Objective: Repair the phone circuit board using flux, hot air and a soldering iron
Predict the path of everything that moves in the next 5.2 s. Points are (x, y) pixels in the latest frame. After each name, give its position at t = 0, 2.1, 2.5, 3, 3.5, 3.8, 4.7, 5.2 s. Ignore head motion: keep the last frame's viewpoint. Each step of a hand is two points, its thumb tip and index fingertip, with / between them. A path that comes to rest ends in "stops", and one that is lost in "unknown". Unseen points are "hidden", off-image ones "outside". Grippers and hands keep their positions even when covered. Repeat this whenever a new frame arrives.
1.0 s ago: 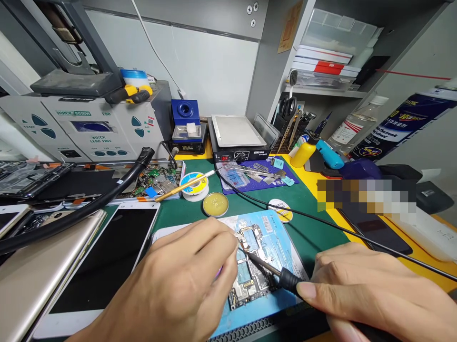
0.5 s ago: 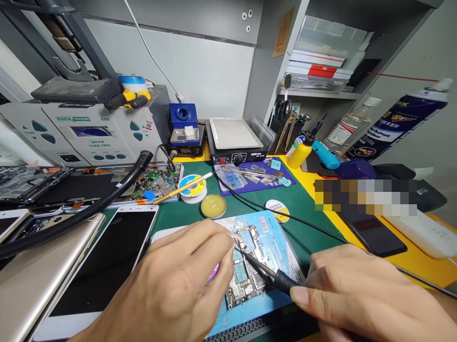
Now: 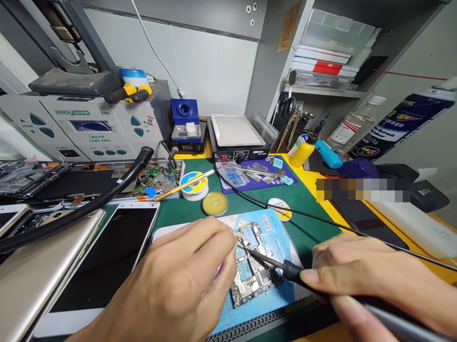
soldering iron with grey handle: (328, 288) (326, 297) (340, 269) (330, 207) (317, 216) (308, 221) (332, 230) (331, 234)
desoldering wick spool with pink label: (217, 271) hidden (212, 278) (210, 272) (208, 278) stops
left hand: (224, 250)/(240, 251) (221, 254)/(240, 254) (218, 255)/(235, 256) (226, 253)/(241, 260) (227, 256)/(241, 257) (222, 256)/(236, 255) (223, 259)/(237, 260) (233, 256)/(236, 251)
right hand: (319, 285)/(302, 288) (311, 286)/(309, 298) (306, 266)/(293, 259) (298, 214)/(302, 224) (284, 226)/(291, 235) (284, 224)/(291, 236) (282, 236)/(298, 249) (283, 243)/(299, 251)

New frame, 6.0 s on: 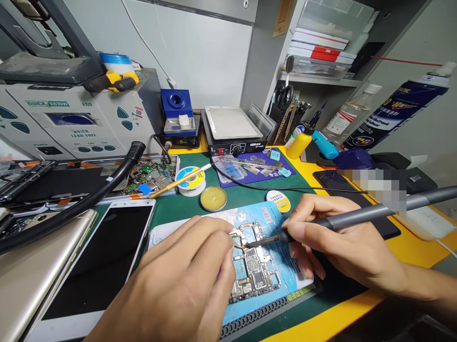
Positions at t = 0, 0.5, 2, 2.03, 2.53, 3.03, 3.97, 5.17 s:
soldering iron with grey handle: (332, 222) (337, 226) (342, 105) (342, 84) (171, 51) (163, 62) (153, 77) hidden
desoldering wick spool with pink label: hidden hidden (210, 262) (208, 261) (200, 258) stops
left hand: (223, 250)/(242, 249) (221, 253)/(241, 254) (204, 291)/(229, 246) (201, 292)/(228, 247) (182, 318)/(205, 250) (135, 222)/(135, 196) (3, 126)/outside outside
right hand: (286, 230)/(299, 241) (283, 236)/(302, 243) (281, 119)/(270, 132) (276, 109)/(266, 123) (161, 67)/(173, 75) unknown

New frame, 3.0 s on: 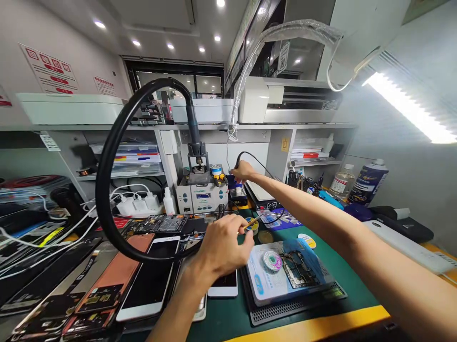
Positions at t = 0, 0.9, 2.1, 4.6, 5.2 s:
soldering iron with grey handle: (241, 174) (232, 177) hidden (237, 181) (237, 181)
hot air gun with teal ring: (193, 131) (193, 131) (193, 131) (230, 153) (233, 175)
metal tweezers: hidden hidden hidden (291, 211) (315, 209)
left hand: (252, 235)/(245, 227) (182, 200)/(178, 191) (185, 190)/(181, 182) (246, 163)/(231, 155) (247, 184)/(237, 173)

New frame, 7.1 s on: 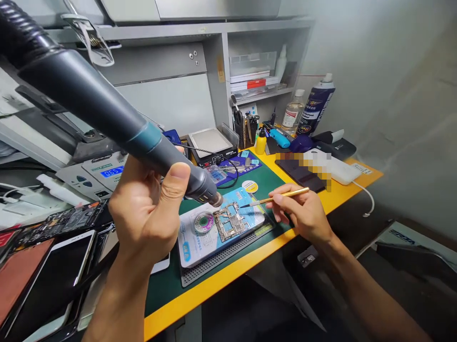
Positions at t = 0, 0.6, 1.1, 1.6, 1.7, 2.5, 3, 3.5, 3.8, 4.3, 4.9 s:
hot air gun with teal ring: (146, 141) (169, 153) (180, 154) (174, 154) (175, 154) (153, 151) (163, 153) (169, 155) (170, 155) (170, 157) (166, 156)
small brush with yellow handle: (278, 198) (270, 209) (269, 213) (268, 214) (269, 214) (269, 212) (266, 213) stops
left hand: (184, 167)/(181, 147) (201, 175)/(194, 156) (202, 174)/(202, 171) (197, 173)/(198, 169) (197, 173)/(198, 169) (184, 170)/(188, 165) (199, 172)/(193, 160) (202, 173)/(199, 164) (205, 174)/(200, 165) (203, 176)/(197, 164) (198, 177)/(194, 162)
right hand: (273, 194)/(271, 198) (264, 207)/(268, 215) (264, 208)/(267, 218) (267, 209)/(266, 217) (268, 208)/(267, 216) (268, 207)/(265, 215) (266, 208)/(264, 215) (266, 207)/(264, 215) (265, 207)/(263, 215) (265, 211)/(262, 217) (263, 214)/(258, 215)

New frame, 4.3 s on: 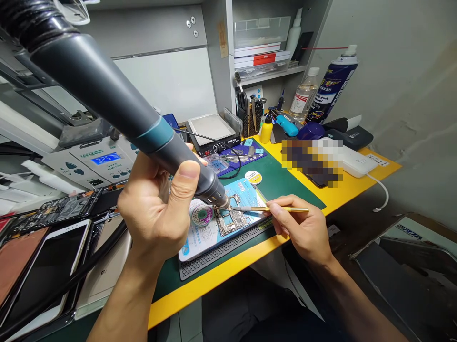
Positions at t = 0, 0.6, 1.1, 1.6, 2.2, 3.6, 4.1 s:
small brush with yellow handle: (273, 209) (270, 209) (269, 212) (268, 211) (268, 210) (266, 214) (264, 213)
left hand: (199, 164)/(192, 149) (194, 165)/(189, 147) (190, 165)/(187, 148) (192, 166)/(190, 154) stops
right hand: (271, 205)/(267, 211) (268, 208)/(263, 209) (262, 211)/(259, 214) (262, 210)/(258, 216) (259, 209)/(257, 213) (261, 215)/(256, 215) (258, 215)/(254, 216)

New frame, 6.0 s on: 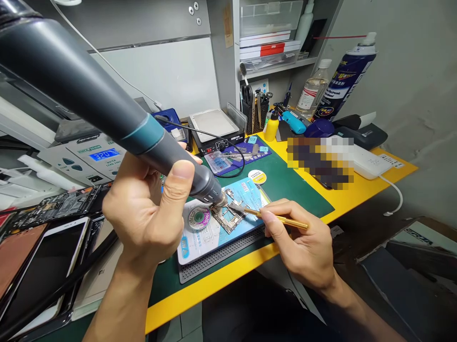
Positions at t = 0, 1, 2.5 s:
right hand: (266, 216)/(262, 222) (262, 225)/(258, 224) (261, 222)/(258, 223)

